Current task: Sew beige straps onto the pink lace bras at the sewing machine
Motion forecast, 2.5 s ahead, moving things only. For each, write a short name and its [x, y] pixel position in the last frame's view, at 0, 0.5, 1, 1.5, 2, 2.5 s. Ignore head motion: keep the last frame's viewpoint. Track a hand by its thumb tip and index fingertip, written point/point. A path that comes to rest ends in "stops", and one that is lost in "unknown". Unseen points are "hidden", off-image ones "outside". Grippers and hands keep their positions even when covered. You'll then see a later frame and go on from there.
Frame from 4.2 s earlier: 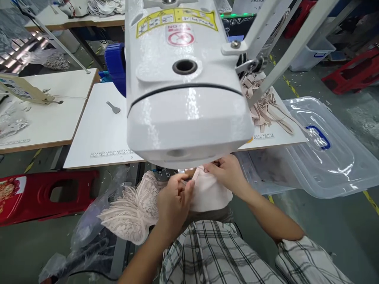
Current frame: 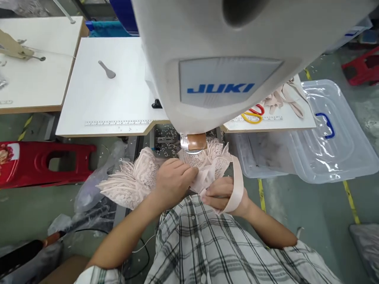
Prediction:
pink lace bra: [204, 174] [209, 175] [186, 183] [221, 197] [209, 181] [200, 179]
beige strap: [237, 181] [208, 183] hidden hidden hidden hidden
beige strap: hidden hidden hidden hidden [229, 100] [222, 162]
left hand: [194, 171]/[196, 176] [214, 208]/[200, 219] [156, 155]/[159, 164] [228, 186]/[212, 188] [200, 165]/[186, 176] [194, 163]/[190, 175]
right hand: [203, 198]/[201, 204] [219, 171]/[209, 170] [230, 171]/[226, 171] [224, 117]/[219, 123] [225, 101]/[231, 104] [218, 167]/[211, 167]

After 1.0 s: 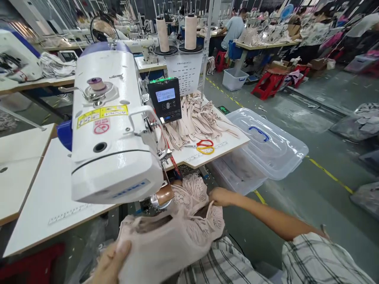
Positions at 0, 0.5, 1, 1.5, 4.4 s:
pink lace bra: [172, 241] [205, 240] [185, 229] [175, 232] [173, 221]
beige strap: hidden hidden [180, 150] [187, 206] hidden
left hand: [130, 226]/[137, 233] [205, 224]/[196, 234] [170, 217]/[166, 234] [166, 218]/[167, 232] [158, 204]/[163, 196]
right hand: [212, 203]/[209, 206] [182, 163]/[181, 168] [179, 152]/[183, 152] [182, 213]/[182, 213] [159, 176]/[163, 175]

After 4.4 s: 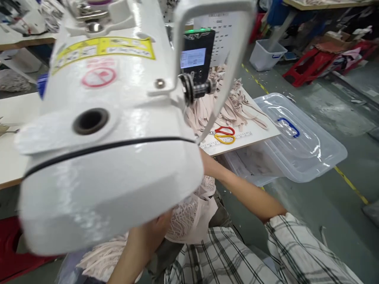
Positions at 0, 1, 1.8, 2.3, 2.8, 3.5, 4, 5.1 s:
pink lace bra: [189, 219] [191, 204] [196, 200] [200, 200] [194, 203] [185, 204] [187, 202] [209, 246]
left hand: [173, 196]/[178, 187] [167, 200]/[170, 189] [188, 199]/[183, 183] [186, 197]/[184, 182] [177, 200]/[169, 185] [156, 190]/[158, 191] [158, 189]/[160, 190] [173, 227]/[186, 224]

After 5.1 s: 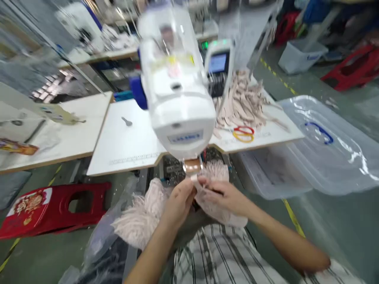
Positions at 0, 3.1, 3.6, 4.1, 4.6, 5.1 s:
pink lace bra: [216, 205] [165, 197] [170, 200] [173, 196] [176, 191] [178, 187]
beige strap: [203, 188] [168, 180] hidden hidden hidden hidden
left hand: [191, 181]/[199, 187] [183, 192]/[180, 199] [188, 204]/[173, 222] unknown

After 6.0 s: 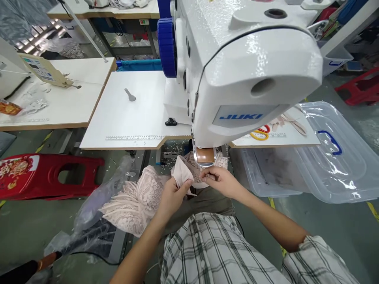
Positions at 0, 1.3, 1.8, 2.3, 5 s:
pink lace bra: [189, 172] [172, 190] [178, 194] [185, 198] hidden
left hand: [192, 179]/[191, 180] [200, 204]/[183, 213] unknown

